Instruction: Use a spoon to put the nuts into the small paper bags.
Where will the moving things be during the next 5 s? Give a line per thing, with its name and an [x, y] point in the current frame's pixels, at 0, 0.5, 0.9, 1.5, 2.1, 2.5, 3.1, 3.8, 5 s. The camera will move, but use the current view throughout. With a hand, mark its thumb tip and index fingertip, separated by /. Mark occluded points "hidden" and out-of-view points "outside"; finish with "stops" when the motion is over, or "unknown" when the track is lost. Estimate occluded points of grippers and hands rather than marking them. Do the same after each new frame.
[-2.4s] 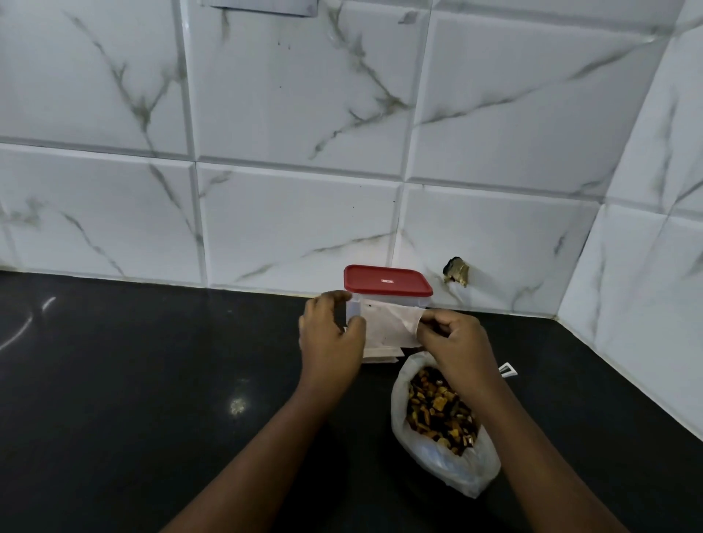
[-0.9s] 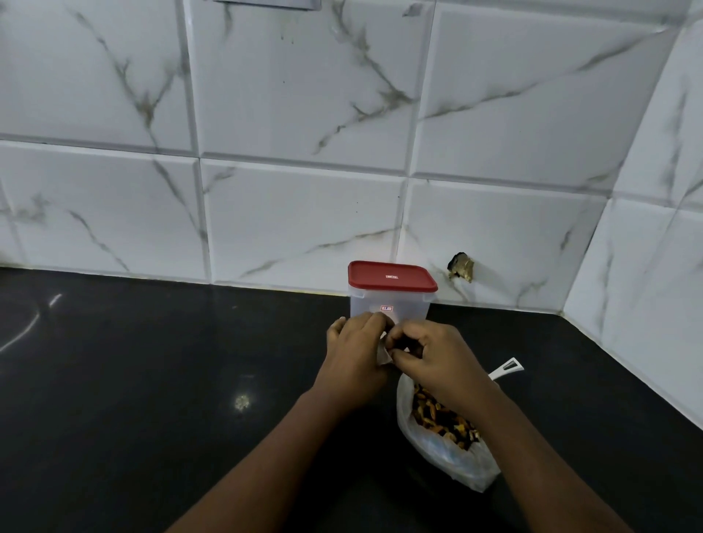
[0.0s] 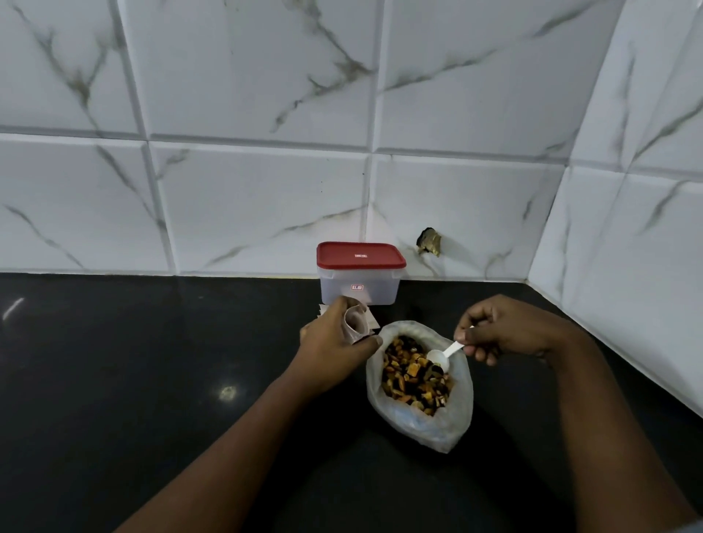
small translucent paper bag: [357, 325] [367, 315] [346, 341] [354, 343] [350, 340] [351, 331] [348, 336] [354, 339] [355, 340]
white plastic spoon: [449, 352] [453, 348] [444, 341] [440, 327] [373, 321] [368, 334] [420, 340] [436, 356] [425, 331]
left hand: [382, 336]/[363, 309] [398, 328]/[382, 292] [373, 350]/[360, 319] [380, 350]/[366, 325] [376, 347]/[360, 324] [384, 347]/[361, 330] [361, 348]/[356, 330] [369, 347]/[364, 328] [377, 347]/[368, 330]
right hand: [464, 339]/[461, 343] [465, 337]/[462, 343] [458, 329]/[452, 336] [458, 318]/[450, 323] [395, 314]/[387, 310] [393, 336]/[382, 327] [441, 340]/[432, 340] [455, 347]/[445, 349] [442, 328]/[433, 327]

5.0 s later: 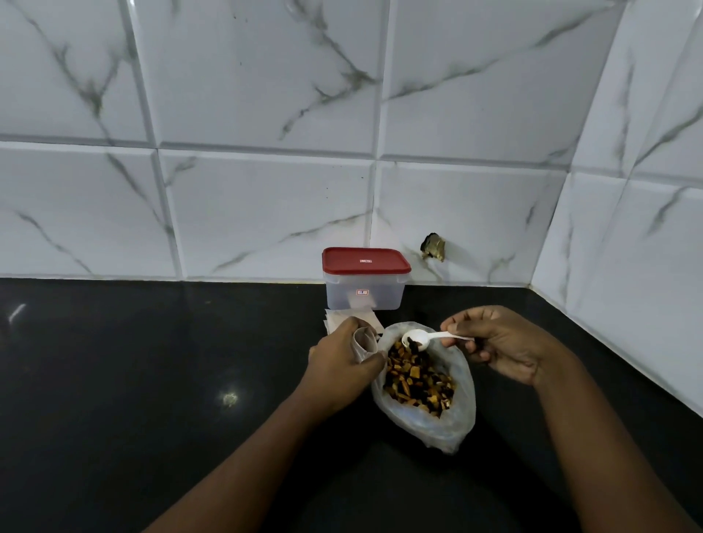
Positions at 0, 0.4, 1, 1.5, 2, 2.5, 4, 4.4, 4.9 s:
small translucent paper bag: [364, 345] [367, 347] [374, 354] [375, 346] [375, 343] [333, 315] [353, 333] [350, 333] [364, 350]
white plastic spoon: [433, 336] [394, 330] [404, 339] [425, 346] [424, 349] [403, 345] [425, 356] [412, 354] [385, 341]
left hand: [385, 352]/[376, 335] [392, 359]/[379, 333] [397, 367]/[382, 342] [409, 364]/[379, 333] [406, 366]/[376, 327] [366, 329]/[343, 302] [370, 347]/[360, 325] [370, 343]/[361, 322] [388, 362]/[375, 339]
right hand: [450, 333]/[441, 332] [413, 330]/[406, 329] [425, 340]/[414, 332] [446, 338]/[432, 337] [444, 340]/[432, 343] [422, 340]/[410, 341] [438, 344]/[430, 344] [430, 347]/[421, 344] [404, 339]/[396, 330]

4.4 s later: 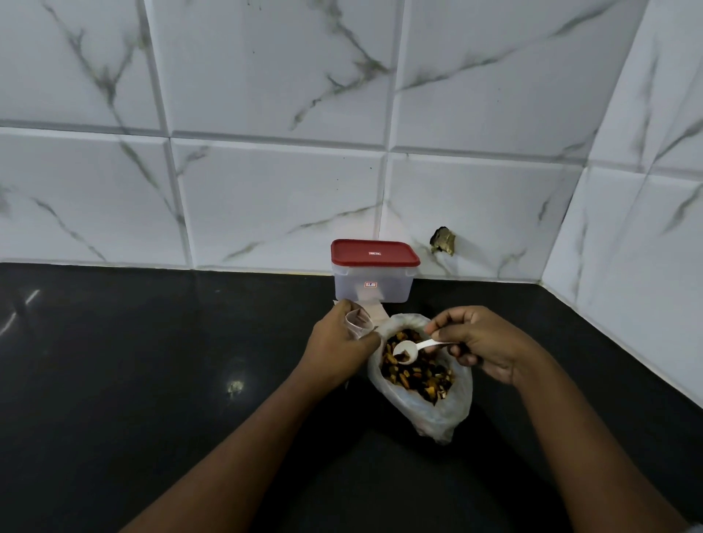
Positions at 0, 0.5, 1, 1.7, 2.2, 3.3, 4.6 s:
small translucent paper bag: [358, 323] [371, 341] [367, 333] [366, 333] [368, 335] stops
white plastic spoon: [420, 346] [393, 332] [439, 332] [443, 338] [442, 340] [414, 318] [437, 337]
left hand: [378, 333]/[369, 313] [396, 353]/[383, 330] [382, 344]/[378, 325] [386, 343]/[378, 323] [390, 347]/[380, 325] [396, 354]/[384, 326] [394, 354]/[380, 331]
right hand: [437, 339]/[428, 336] [412, 330]/[404, 321] [452, 331]/[438, 330] [453, 326]/[446, 327] [455, 326]/[445, 327] [430, 315]/[422, 310] [448, 337]/[434, 337]

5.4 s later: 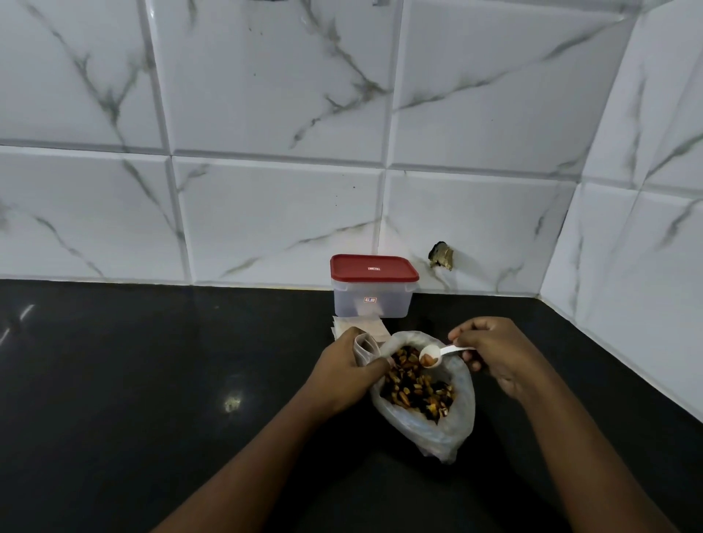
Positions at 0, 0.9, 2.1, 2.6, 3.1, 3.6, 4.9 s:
white plastic spoon: [444, 351] [389, 347] [434, 364] [436, 366] [440, 350] [387, 353] [428, 357]
right hand: [460, 342]/[450, 342] [410, 352]/[400, 344] [437, 353]/[433, 359] [435, 351]/[434, 357] [452, 338]/[445, 339] [406, 355]/[396, 350] [443, 350]/[432, 349]

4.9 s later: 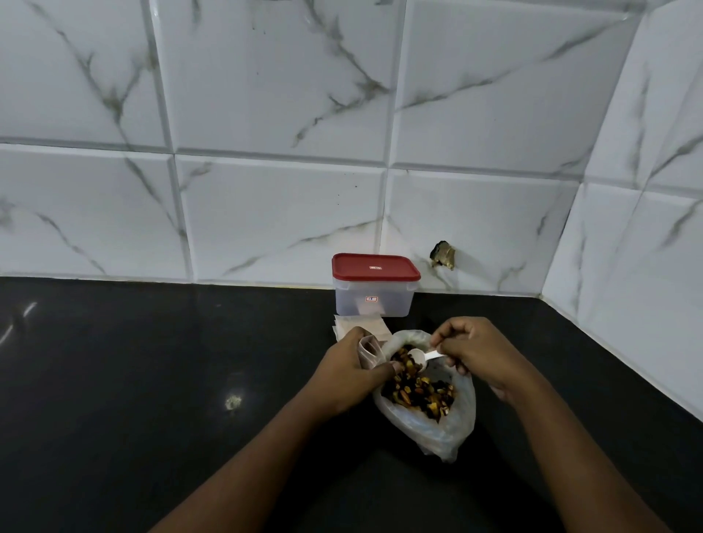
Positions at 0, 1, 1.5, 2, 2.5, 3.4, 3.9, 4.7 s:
small translucent paper bag: [370, 353] [369, 351] [362, 346] [358, 343] [361, 344] stops
white plastic spoon: [428, 356] [391, 356] [433, 334] [428, 356] [431, 365] [440, 367] [435, 351] [380, 355]
left hand: [398, 362]/[382, 345] [396, 365]/[380, 348] [394, 357]/[378, 338] [387, 351]/[374, 344] [388, 355]/[377, 341] [388, 353]/[379, 341] [388, 353]/[380, 340] [392, 366]/[377, 348]
right hand: [444, 348]/[433, 348] [409, 354]/[395, 347] [446, 332]/[436, 334] [434, 351]/[426, 355] [434, 355]/[430, 359] [440, 355]/[437, 361] [449, 343]/[440, 341] [396, 354]/[384, 351]

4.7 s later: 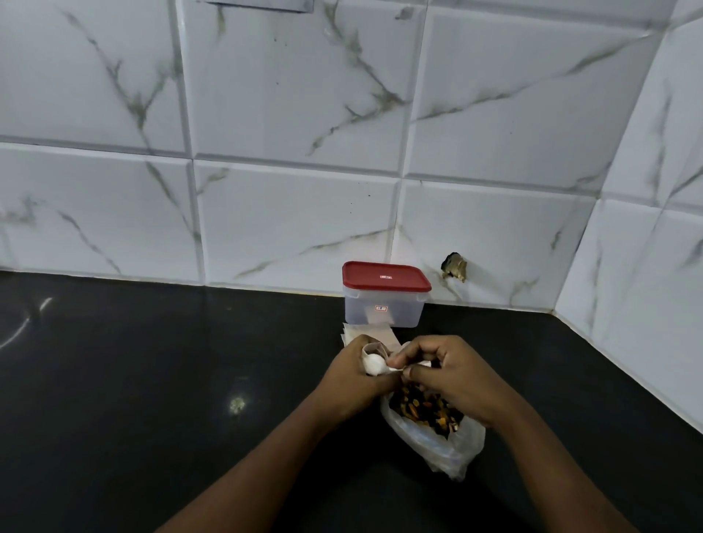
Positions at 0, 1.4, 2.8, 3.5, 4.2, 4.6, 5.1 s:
small translucent paper bag: [375, 356] [373, 347] [345, 373] [352, 378] [354, 360] [357, 367] [361, 368]
white plastic spoon: [390, 367] [461, 368] stops
left hand: [401, 379]/[386, 359] [349, 301]/[381, 327] [301, 313]/[348, 352] [342, 337]/[362, 361] [346, 339]/[358, 349] [344, 335]/[367, 346] [356, 342]/[371, 347]
right hand: [406, 366]/[394, 363] [374, 357]/[370, 355] [364, 374]/[356, 373] [367, 365]/[356, 359] [368, 341]/[370, 326] [359, 354]/[347, 340] [366, 345]/[350, 344]

